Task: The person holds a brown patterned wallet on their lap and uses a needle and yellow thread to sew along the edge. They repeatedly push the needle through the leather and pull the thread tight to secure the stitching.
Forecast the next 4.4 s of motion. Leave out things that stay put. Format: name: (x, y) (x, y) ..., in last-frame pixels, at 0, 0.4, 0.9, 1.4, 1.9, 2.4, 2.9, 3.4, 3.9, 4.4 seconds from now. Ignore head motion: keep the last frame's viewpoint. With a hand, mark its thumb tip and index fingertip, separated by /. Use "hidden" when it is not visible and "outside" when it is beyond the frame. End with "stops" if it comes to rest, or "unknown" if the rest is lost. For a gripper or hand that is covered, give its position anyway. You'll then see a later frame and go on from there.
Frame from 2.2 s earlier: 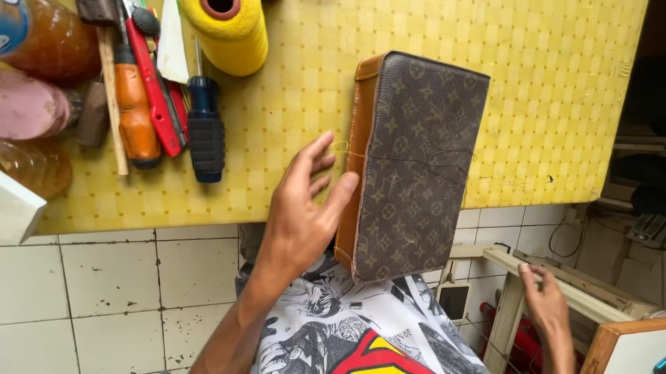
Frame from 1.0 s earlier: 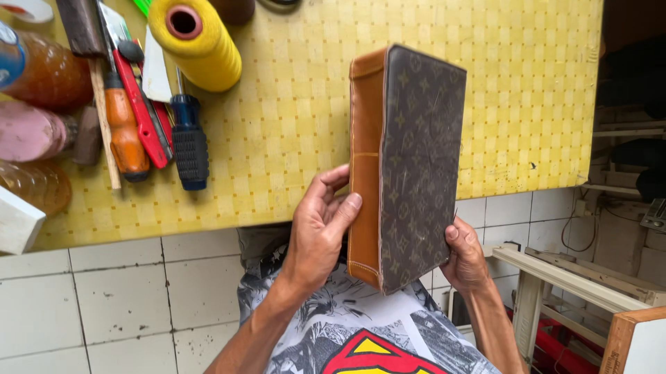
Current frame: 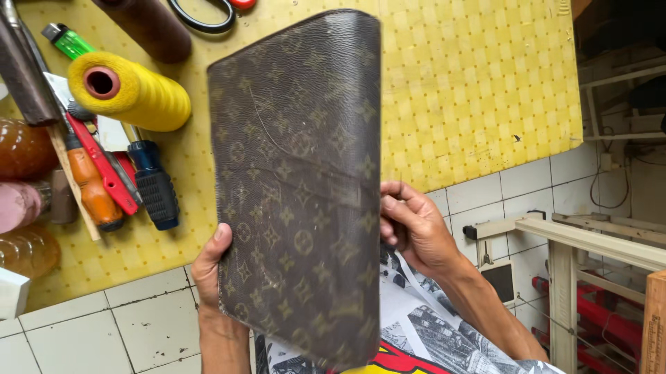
brown patterned leather wallet: (299, 187) (300, 195) (310, 169) (319, 178) (305, 180) (312, 179) (307, 179) (307, 199) (318, 197) (318, 198)
stitching needle with dark handle: hidden hidden hidden (491, 220) (470, 173) (290, 180) (288, 179) (382, 167) (410, 164) (404, 166)
yellow thread strand: hidden hidden hidden (263, 187) (251, 188) (258, 187) (257, 186) (298, 192) (318, 184) (319, 186)
left hand: (226, 233)/(247, 211) (239, 235)/(262, 206) (254, 243)/(238, 177) (308, 239)/(260, 196) (258, 205)/(257, 171) (266, 200)/(263, 170) (269, 202)/(264, 171) (323, 199)/(309, 169) (332, 191)/(327, 167) (337, 196)/(332, 175)
right hand: (385, 207)/(379, 199) (364, 200)/(347, 188) (372, 185)/(361, 175) (483, 227)/(490, 205) (460, 184)/(461, 150) (303, 198)/(282, 184) (303, 193)/(281, 182) (385, 183)/(374, 175) (411, 179)/(403, 167) (392, 178)/(393, 172)

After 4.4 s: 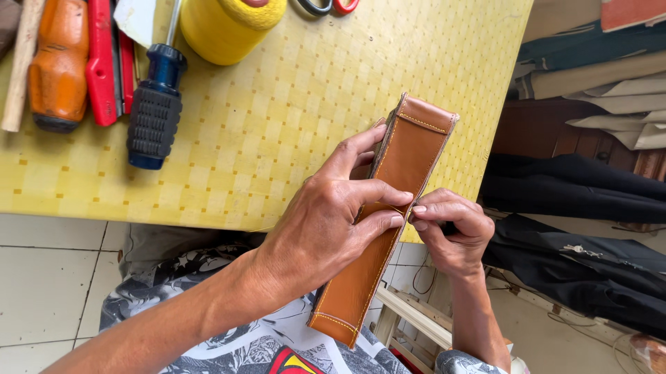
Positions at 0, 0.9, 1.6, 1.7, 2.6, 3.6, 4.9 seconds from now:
brown patterned leather wallet: (383, 218) (354, 223) (352, 220) (348, 215) (360, 197) (356, 199) (349, 194)
stitching needle with dark handle: (431, 220) (402, 211) (399, 204) (392, 198) (347, 182) (355, 191) (350, 190)
yellow thread strand: (393, 209) (354, 200) (348, 194) (340, 187) (319, 169) (318, 182) (322, 183)
left hand: (404, 224)/(413, 206) (372, 219)/(382, 202) (366, 212)/(372, 196) (354, 206)/(361, 186) (309, 188)/(315, 176) (318, 179)/(321, 171) (316, 192)/(319, 187)
right hand: (415, 225)/(418, 220) (389, 218)/(391, 215) (380, 211)/(383, 206) (371, 203)/(374, 201) (338, 187)/(340, 184) (342, 198)/(345, 193) (334, 196)/(347, 191)

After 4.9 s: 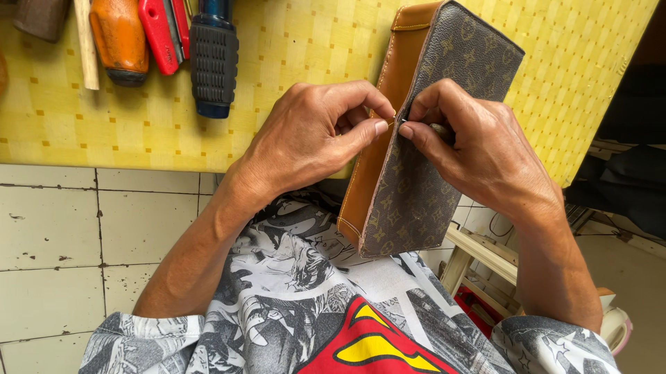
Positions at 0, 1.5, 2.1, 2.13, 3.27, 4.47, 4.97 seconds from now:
brown patterned leather wallet: (427, 133) (443, 131) (448, 132) (447, 132) (461, 135) (462, 137) (455, 124)
stitching needle with dark handle: (427, 128) (464, 135) (455, 147) (454, 147) hidden (468, 129) (458, 132)
yellow thread strand: (392, 122) (411, 112) (412, 112) (412, 111) (417, 111) (406, 104) (393, 98)
dark brown thread strand: hidden (453, 105) (462, 106) (461, 106) (437, 132) (427, 118) (414, 112)
left hand: (385, 132)/(389, 127) (378, 100)/(386, 102) (375, 97)/(383, 96) (374, 97)/(383, 96) (370, 111)/(368, 125) (404, 117)/(399, 111) (386, 99)/(371, 125)
right hand: (407, 136)/(423, 128) (456, 134)/(450, 132) (437, 145)/(448, 145) (437, 144)/(447, 144) (661, 193)/(650, 184) (447, 121)/(449, 114) (431, 118)/(431, 120)

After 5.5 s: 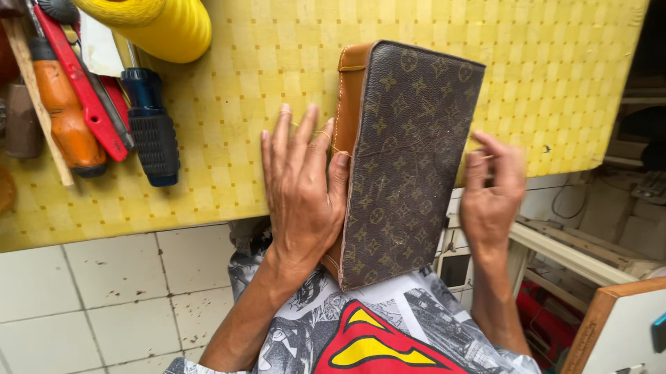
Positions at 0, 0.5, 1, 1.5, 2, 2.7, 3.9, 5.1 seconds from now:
brown patterned leather wallet: (404, 164) (378, 161) (386, 150) (420, 145) (423, 132) (406, 107) (426, 137) (382, 168)
stitching needle with dark handle: (489, 171) hidden hidden hidden hidden hidden hidden (464, 149)
yellow thread strand: (335, 148) (382, 148) (406, 122) (448, 116) (474, 122) (492, 127) (479, 123) (324, 138)
dark brown thread strand: (416, 149) hidden hidden hidden hidden hidden hidden (402, 121)
left hand: (344, 158)/(333, 126) (368, 158)/(332, 87) (392, 136)/(361, 76) (444, 126)/(418, 65) (468, 130)/(446, 67) (477, 133)/(455, 75) (471, 128)/(447, 70) (316, 151)/(310, 104)
right hand: (469, 157)/(475, 137) (368, 130)/(359, 122) (378, 131)/(390, 151) (407, 131)/(352, 138) (400, 124)/(358, 125) (405, 107)/(380, 106) (407, 142)/(379, 135) (433, 156)/(456, 112)

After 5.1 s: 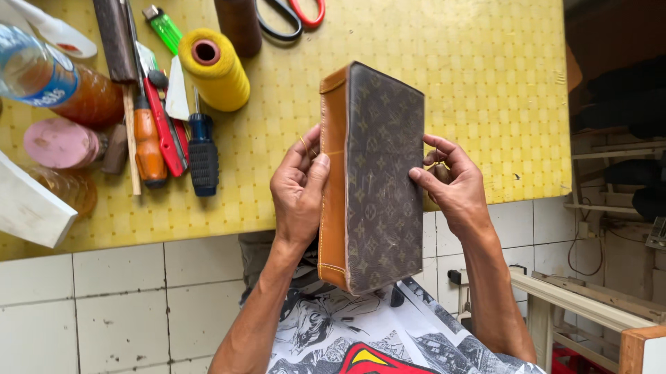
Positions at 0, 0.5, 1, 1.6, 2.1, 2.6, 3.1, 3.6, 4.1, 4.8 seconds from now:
brown patterned leather wallet: (373, 177) (363, 171) (363, 171) (362, 170) (362, 172) (363, 172) (385, 176) (406, 178) (399, 182) (388, 188)
stitching needle with dark handle: (440, 171) (452, 180) (592, 187) (350, 162) (346, 162) (349, 163) (441, 167) (470, 157) (452, 157) (434, 159)
yellow thread strand: (328, 152) (311, 163) (311, 163) (311, 163) (311, 163) (343, 162) (382, 161) hidden hidden hidden
dark brown thread strand: (390, 154) (384, 167) (428, 199) hidden hidden hidden hidden hidden hidden hidden
left hand: (323, 163)/(318, 132) (277, 217)/(268, 217) (220, 268)/(210, 259) (307, 179)/(311, 150) (317, 175)/(322, 145) (321, 175)/(325, 147) (389, 173)/(381, 134) (420, 162)/(420, 139) (406, 164)/(408, 145) (387, 166)/(393, 148)
right hand: (416, 178)/(431, 144) (430, 182)/(451, 143) (560, 189)/(575, 167) (357, 182)/(343, 160) (356, 179)/(340, 162) (357, 180)/(342, 163) (430, 183)/(424, 167) (455, 172)/(451, 162) (439, 171)/(437, 164) (423, 172)/(424, 165)

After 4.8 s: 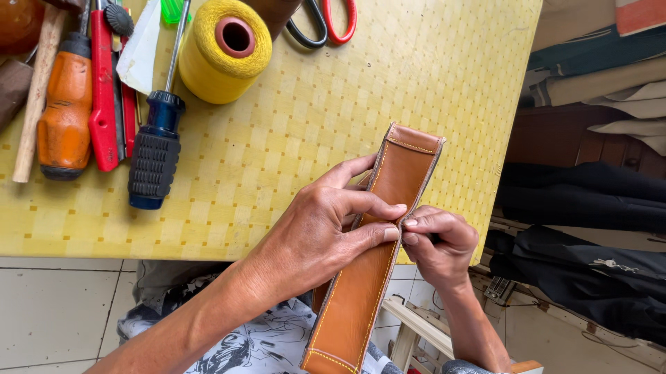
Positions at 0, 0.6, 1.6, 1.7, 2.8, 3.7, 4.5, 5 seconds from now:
brown patterned leather wallet: (373, 249) (356, 251) (337, 230) (337, 232) (338, 235) (339, 237) (394, 273) (386, 268)
stitching needle with dark handle: (423, 233) (404, 238) (369, 221) (357, 212) (349, 211) (367, 227) (451, 284) (438, 279)
left hand: (395, 240)/(404, 220) (381, 255)/(381, 217) (318, 224)/(327, 197) (318, 225)/(326, 196) (320, 224)/(327, 195) (329, 228)/(339, 207) (418, 280)/(432, 269) (405, 274)/(413, 270)
right hand: (409, 242)/(411, 235) (393, 247)/(392, 237) (359, 229)/(358, 222) (349, 223)/(349, 214) (338, 221)/(338, 213) (358, 232)/(357, 225) (435, 288)/(435, 282) (422, 283)/(423, 278)

